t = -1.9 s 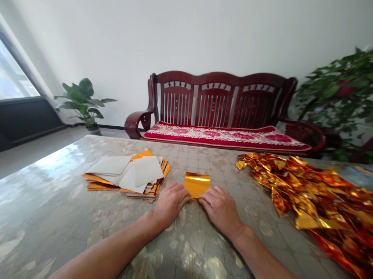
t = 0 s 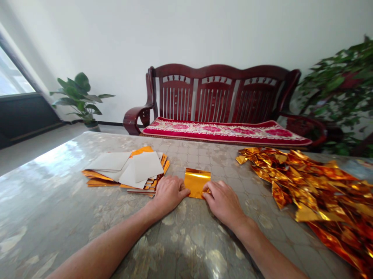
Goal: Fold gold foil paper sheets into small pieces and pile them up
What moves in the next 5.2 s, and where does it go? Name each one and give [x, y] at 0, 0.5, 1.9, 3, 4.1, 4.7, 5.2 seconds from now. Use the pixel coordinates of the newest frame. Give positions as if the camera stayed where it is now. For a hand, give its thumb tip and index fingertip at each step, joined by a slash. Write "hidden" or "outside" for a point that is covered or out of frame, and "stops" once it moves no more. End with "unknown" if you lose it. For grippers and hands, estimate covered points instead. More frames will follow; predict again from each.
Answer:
left hand: [187, 190]/[180, 192] [190, 201]/[192, 201] [185, 189]/[180, 187] [182, 191]/[184, 172] [189, 186]/[182, 168] [185, 189]/[196, 175] [187, 185]/[188, 187]
right hand: [206, 192]/[206, 193] [199, 198]/[196, 198] [206, 200]/[205, 207] [207, 199]/[205, 205] [207, 200]/[203, 203] [199, 196]/[198, 183] [208, 193]/[201, 191]

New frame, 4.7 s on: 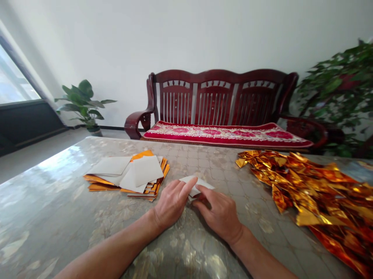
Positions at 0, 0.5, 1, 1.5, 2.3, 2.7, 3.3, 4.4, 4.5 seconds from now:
left hand: [185, 193]/[195, 179] [187, 189]/[187, 191] [189, 195]/[188, 197] [186, 193]/[185, 195] [185, 190]/[182, 193] [185, 190]/[180, 194] [190, 201]/[193, 201] [182, 202]/[186, 197] [183, 202]/[186, 197]
right hand: [198, 200]/[197, 187] [207, 197]/[201, 194] [204, 197]/[203, 201] [204, 195]/[205, 199] [205, 194]/[205, 198] [205, 195]/[203, 192] [198, 201]/[194, 199] [212, 203]/[210, 210] [214, 203]/[210, 210]

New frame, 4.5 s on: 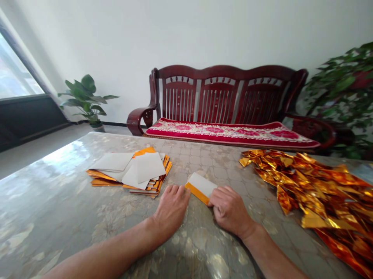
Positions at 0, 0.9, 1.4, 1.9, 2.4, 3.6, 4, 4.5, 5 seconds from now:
gold foil sheet with white backing: [202, 188] [198, 196] [197, 194] [201, 197] stops
left hand: [185, 200]/[188, 195] [185, 189]/[193, 186] [193, 211]/[205, 214] [191, 207]/[195, 204] [193, 208]/[197, 204] [192, 205]/[195, 204] [192, 204]/[194, 202] [187, 201]/[196, 187] [186, 199]/[194, 190]
right hand: [216, 202]/[212, 208] [203, 203]/[192, 201] [201, 203]/[193, 199] [211, 196]/[200, 187] [207, 194]/[201, 192] [209, 185]/[205, 186] [208, 186]/[203, 185] stops

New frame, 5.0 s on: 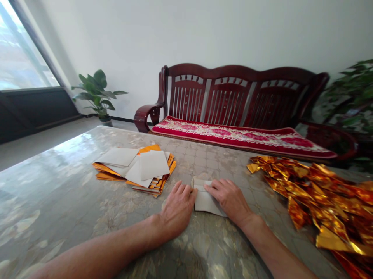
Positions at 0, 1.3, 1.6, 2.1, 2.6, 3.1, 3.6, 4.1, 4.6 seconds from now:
right hand: [212, 190]/[206, 187] [223, 190]/[218, 192] [225, 190]/[218, 193] [211, 187]/[220, 188] [220, 185]/[224, 186] [215, 205]/[215, 204] [217, 200]/[216, 204] [221, 205]/[203, 192] [231, 202]/[217, 192]

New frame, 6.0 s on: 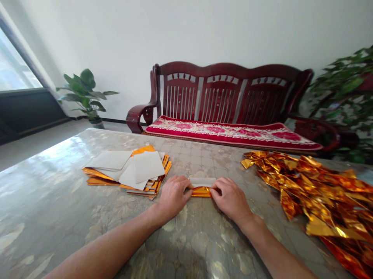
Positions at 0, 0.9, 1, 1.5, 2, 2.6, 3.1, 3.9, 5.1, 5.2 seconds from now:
left hand: [191, 189]/[191, 192] [190, 193]/[198, 188] [191, 195]/[200, 190] [202, 210]/[207, 195] [202, 213]/[205, 194] [203, 213]/[207, 196] [203, 215]/[206, 197] [197, 209]/[201, 195] [189, 189]/[198, 190] [189, 189]/[198, 190]
right hand: [214, 188]/[214, 193] [214, 188]/[214, 192] [213, 188]/[214, 192] [212, 187]/[214, 191] [216, 186]/[219, 190] [216, 185]/[220, 188] [207, 194]/[198, 187] [210, 194]/[208, 178] [201, 194]/[199, 194] [201, 194]/[199, 195]

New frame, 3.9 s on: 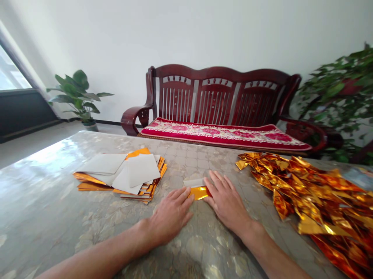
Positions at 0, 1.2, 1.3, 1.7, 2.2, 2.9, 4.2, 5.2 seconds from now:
left hand: [193, 212]/[196, 198] [185, 192]/[194, 192] [185, 192]/[194, 192] [186, 193]/[193, 193] [188, 193]/[189, 197] [181, 190]/[187, 192] [184, 193]/[185, 199] [187, 192]/[184, 196]
right hand: [205, 196]/[203, 180] [196, 197]/[194, 197] [196, 196]/[195, 197] [197, 194]/[196, 197] [192, 198]/[193, 197] [197, 188]/[197, 195] [194, 191]/[196, 196] [195, 191]/[196, 196]

